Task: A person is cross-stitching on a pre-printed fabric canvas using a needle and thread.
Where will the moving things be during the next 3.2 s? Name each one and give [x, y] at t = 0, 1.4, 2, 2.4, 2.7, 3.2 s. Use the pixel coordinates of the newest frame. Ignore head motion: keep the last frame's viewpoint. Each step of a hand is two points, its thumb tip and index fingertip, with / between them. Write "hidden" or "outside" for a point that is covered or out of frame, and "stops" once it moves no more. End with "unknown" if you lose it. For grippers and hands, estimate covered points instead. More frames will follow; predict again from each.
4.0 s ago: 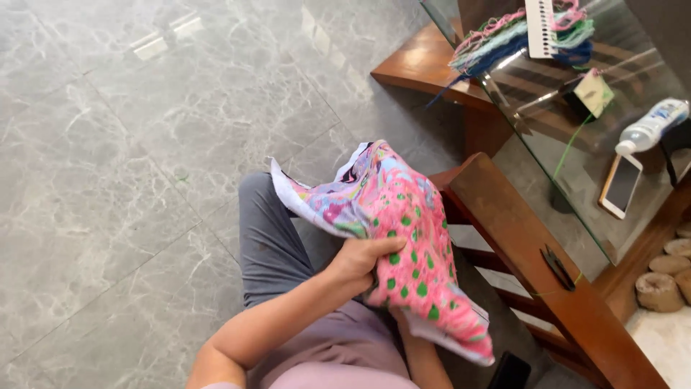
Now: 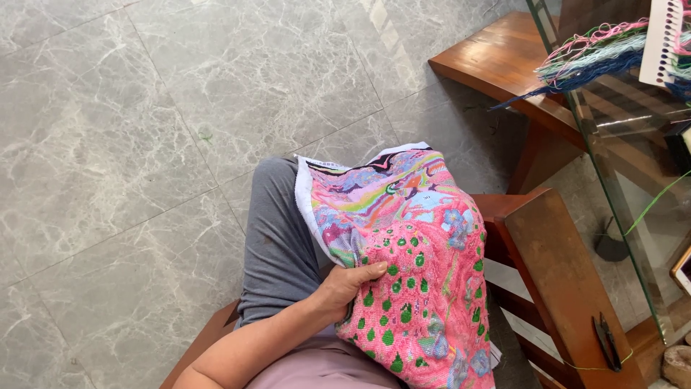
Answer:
needle with green thread: hidden hidden [390, 293] [406, 287] [398, 278] [393, 278]
left hand: [386, 266]/[389, 253] [382, 286]/[385, 262] [385, 292]/[383, 271] [386, 295]/[386, 279] [387, 283]/[388, 266] [386, 283]/[390, 264]

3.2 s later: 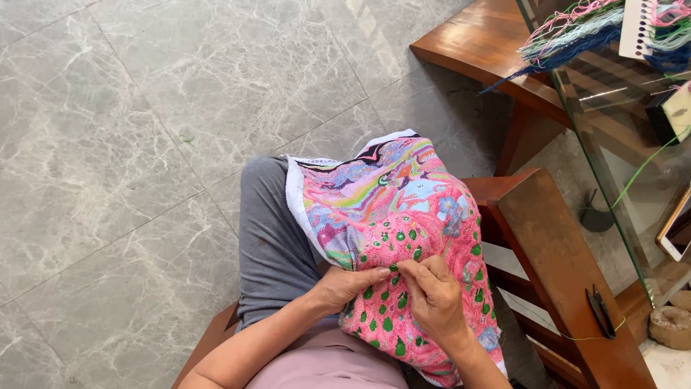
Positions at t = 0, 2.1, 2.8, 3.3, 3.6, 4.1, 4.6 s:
pink printed cross-stitch fabric: [401, 246] [435, 266] [438, 224] [455, 237] [462, 245] [459, 230] [463, 225]
needle with green thread: [395, 267] hidden hidden [445, 298] [445, 305] [473, 311] [479, 308]
left hand: [389, 272]/[390, 253] [388, 295]/[413, 284] [430, 289]/[426, 268] [431, 288]/[438, 278] [433, 291]/[432, 286] [446, 272]/[432, 249] [463, 294]/[454, 299]

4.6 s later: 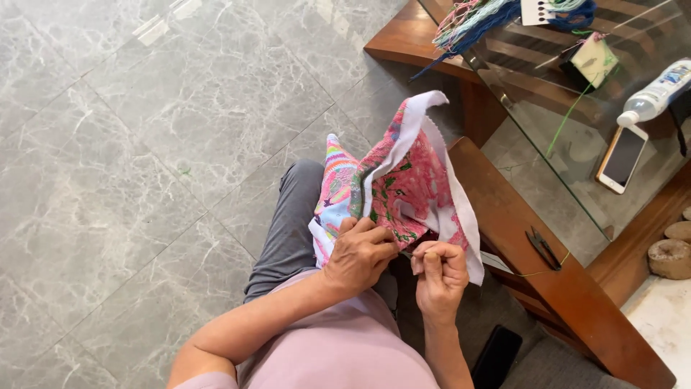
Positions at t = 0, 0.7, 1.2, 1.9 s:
pink printed cross-stitch fabric: [395, 194] [409, 193] [399, 196] [399, 196]
needle with green thread: [408, 254] [409, 250] [371, 228] [376, 245]
left hand: [399, 247]/[394, 253] [406, 256]/[406, 258] [370, 230]/[368, 235] [371, 249]/[374, 247]
right hand: [429, 253]/[427, 259] [418, 251]/[417, 250] [532, 257]/[537, 244] [558, 258]/[551, 251]

